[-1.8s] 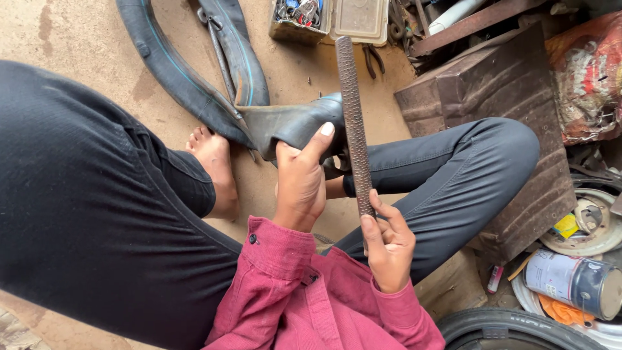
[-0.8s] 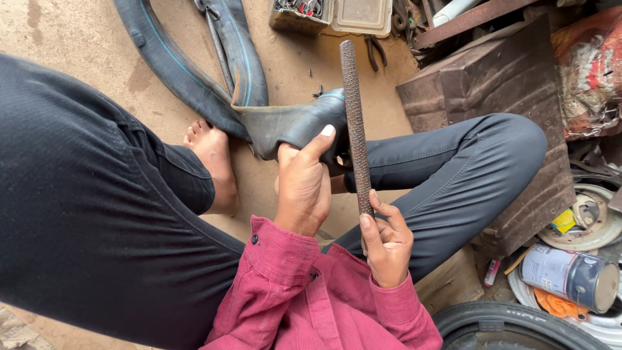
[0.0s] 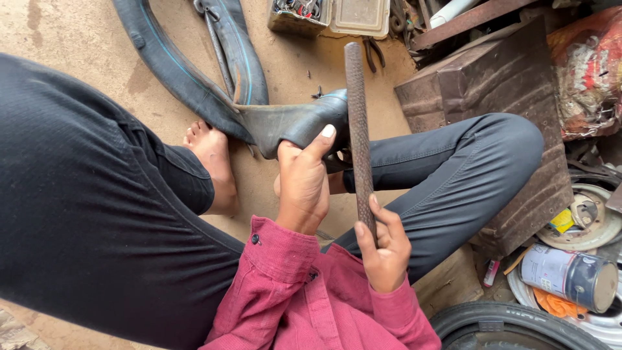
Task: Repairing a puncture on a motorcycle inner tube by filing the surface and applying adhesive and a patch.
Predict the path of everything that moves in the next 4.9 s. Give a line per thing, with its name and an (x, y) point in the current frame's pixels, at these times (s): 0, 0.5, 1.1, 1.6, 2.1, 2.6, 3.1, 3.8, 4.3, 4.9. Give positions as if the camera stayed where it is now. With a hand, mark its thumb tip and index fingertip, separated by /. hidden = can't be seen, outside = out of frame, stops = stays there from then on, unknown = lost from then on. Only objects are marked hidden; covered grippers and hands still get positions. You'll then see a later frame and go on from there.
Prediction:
long metal rasp file: (361, 150) (342, 132) (381, 104) (342, 96) (406, 101) (349, 146) (376, 109) (342, 138) (356, 133) (360, 182)
black rubber inner tube with blue stripe: (259, 119) (256, 110) (253, 113) (256, 104) (272, 111) (254, 100) (267, 107) (242, 115) (250, 122) (250, 123)
left hand: (329, 130)/(318, 118) (329, 123)/(331, 114) (333, 126)/(333, 111) (334, 127)/(337, 119) (343, 126)/(343, 110) (330, 115)/(326, 123) (340, 128)/(342, 121) (316, 113)/(319, 111) (321, 116)/(322, 116) (328, 121)/(335, 121)
right hand: (361, 226)/(373, 202) (354, 208)/(360, 190) (377, 191)/(383, 163) (353, 165)/(357, 146) (390, 189)/(389, 155) (364, 225)/(365, 186) (365, 153)/(374, 108) (348, 213)/(353, 195) (380, 149)/(360, 110) (376, 229)/(367, 255)

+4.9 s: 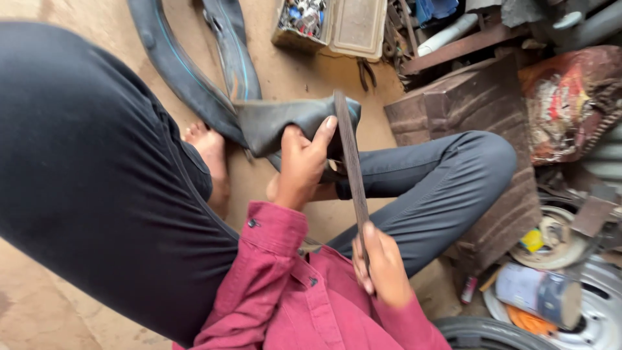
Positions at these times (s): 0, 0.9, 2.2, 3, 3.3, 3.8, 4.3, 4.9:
long metal rasp file: (355, 180) (419, 94) (389, 96) (444, 101) (438, 103) (466, 148) (460, 160) (363, 142)
black rubber inner tube with blue stripe: (257, 115) (266, 114) (312, 97) (328, 90) (321, 87) (336, 79) (317, 98) (298, 96)
left hand: (330, 117)/(336, 118) (305, 102)/(326, 126) (366, 137)/(364, 110) (383, 146)/(366, 101) (351, 115)/(358, 101) (321, 115)/(355, 98) (385, 157)/(371, 138) (345, 121)/(342, 105)
right hand: (369, 226)/(360, 252) (383, 154)/(385, 163) (370, 183)/(378, 184) (397, 183)/(398, 186) (393, 188)/(395, 192) (418, 201)/(410, 199) (416, 207)/(410, 206) (376, 208)/(374, 201)

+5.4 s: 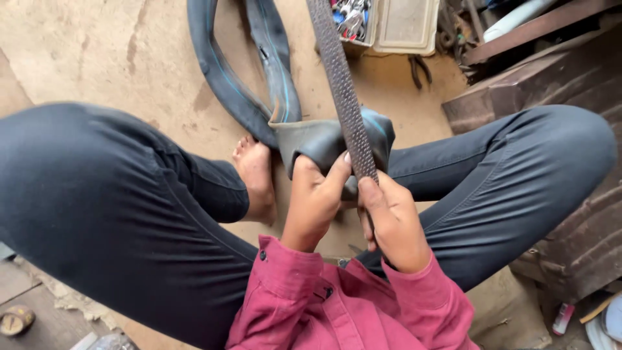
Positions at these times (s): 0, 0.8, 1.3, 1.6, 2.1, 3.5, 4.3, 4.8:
long metal rasp file: (348, 112) (358, 200) (349, 170) (349, 140) (420, 190) (381, 211) (382, 217) (543, 72)
black rubber inner tube with blue stripe: (290, 134) (273, 139) (271, 133) (273, 142) (278, 137) (285, 139) (279, 135) (312, 138)
left hand: (351, 155)/(357, 154) (329, 153)/(331, 136) (321, 150)/(326, 132) (334, 163)/(335, 165) (333, 149)/(333, 135) (359, 160)/(361, 153) (350, 156)/(353, 150) (378, 215)/(362, 203)
right hand: (365, 188)/(360, 207) (372, 249)/(366, 243) (362, 216)/(356, 226) (363, 182)/(359, 200) (439, 258)/(415, 269) (386, 262)/(379, 260) (388, 265)/(380, 269) (488, 183)/(488, 193)

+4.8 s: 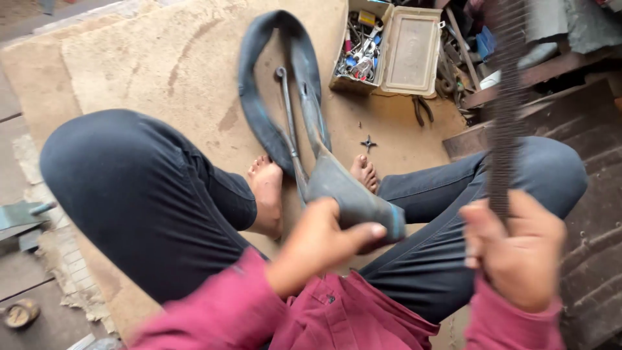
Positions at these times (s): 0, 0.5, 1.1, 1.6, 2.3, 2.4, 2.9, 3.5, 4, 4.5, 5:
long metal rasp file: (506, 117) (541, 120) (424, 174) (354, 191) (384, 221) (376, 224) (373, 232) (386, 235) (378, 233) (355, 229) (333, 179)
black rubber inner tube with blue stripe: (323, 163) (294, 65) (313, 146) (309, 154) (294, 151) (290, 152) (290, 154) (292, 154) (297, 153) (289, 158) (283, 156)
left hand: (377, 232)/(363, 222) (337, 69)/(327, 65) (329, 179)/(317, 162) (335, 184)/(333, 175) (320, 174)/(318, 160) (322, 177)/(317, 160) (323, 180)/(313, 160) (323, 182)/(314, 162) (323, 184)/(314, 164) (316, 177)/(311, 163) (318, 176)/(311, 162)
right hand: (470, 206)/(471, 216) (506, 174)/(502, 189) (428, 239)/(425, 248) (362, 224)/(358, 222) (389, 267)/(387, 285) (383, 273)/(381, 289) (381, 282)/(376, 293) (391, 282)/(390, 299) (379, 274)/(378, 287) (368, 271)/(367, 286) (353, 215)/(355, 239)

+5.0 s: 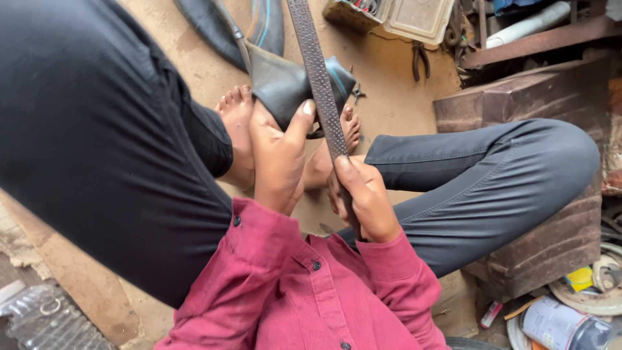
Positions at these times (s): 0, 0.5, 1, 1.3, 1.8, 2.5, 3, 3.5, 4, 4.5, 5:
long metal rasp file: (328, 112) (341, 161) (339, 104) (346, 157) (353, 94) (472, 114) (426, 107) (384, 112) (349, 115) (399, 117) (388, 125)
black rubber inner tube with blue stripe: (266, 66) (270, 65) (253, 63) (267, 63) (288, 61) (299, 80) (298, 81) (302, 78) (303, 77) stops
left hand: (312, 104)/(303, 83) (315, 107)/(304, 85) (312, 109)/(300, 88) (312, 111)/(300, 88) (335, 128)/(332, 105) (347, 124)/(346, 138) (351, 138)/(342, 138) (346, 132)/(343, 114) (348, 132)/(344, 122) (348, 140)/(351, 126) (344, 135)/(341, 126)
right hand: (346, 162)/(342, 191) (353, 212)/(349, 233) (353, 141)/(345, 175) (357, 210)/(353, 232) (359, 128)/(347, 160) (469, 151)/(437, 177) (422, 145)/(401, 164) (384, 155)/(378, 177) (362, 171)/(361, 188) (397, 164)/(389, 185) (387, 181)/(379, 196)

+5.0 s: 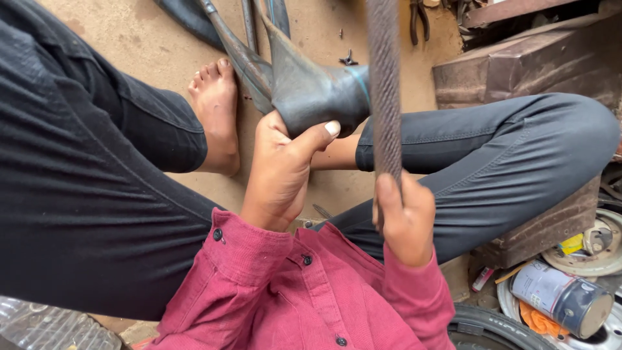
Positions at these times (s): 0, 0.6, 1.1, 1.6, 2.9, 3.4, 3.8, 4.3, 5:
long metal rasp file: (386, 112) (347, 107) (355, 155) (366, 103) (334, 116) (363, 74) (375, 200) (370, 210) (382, 207)
black rubber inner tube with blue stripe: (288, 60) (261, 54) (272, 52) (283, 55) (269, 51) (270, 59) (283, 46) (264, 61) (259, 60)
left hand: (334, 129)/(331, 118) (323, 124)/(328, 116) (322, 112)/(321, 99) (338, 131)/(339, 119) (316, 124)/(313, 105) (336, 135)/(326, 144) (340, 120)/(344, 101) (326, 124)/(328, 110) (333, 123)/(338, 104)
right hand: (384, 178)/(375, 193) (359, 156)/(347, 193) (370, 218)/(365, 245) (387, 169)/(371, 210) (363, 184)/(356, 221) (377, 128)/(365, 167) (387, 250)/(379, 279) (386, 262)/(380, 286) (395, 264)/(379, 285)

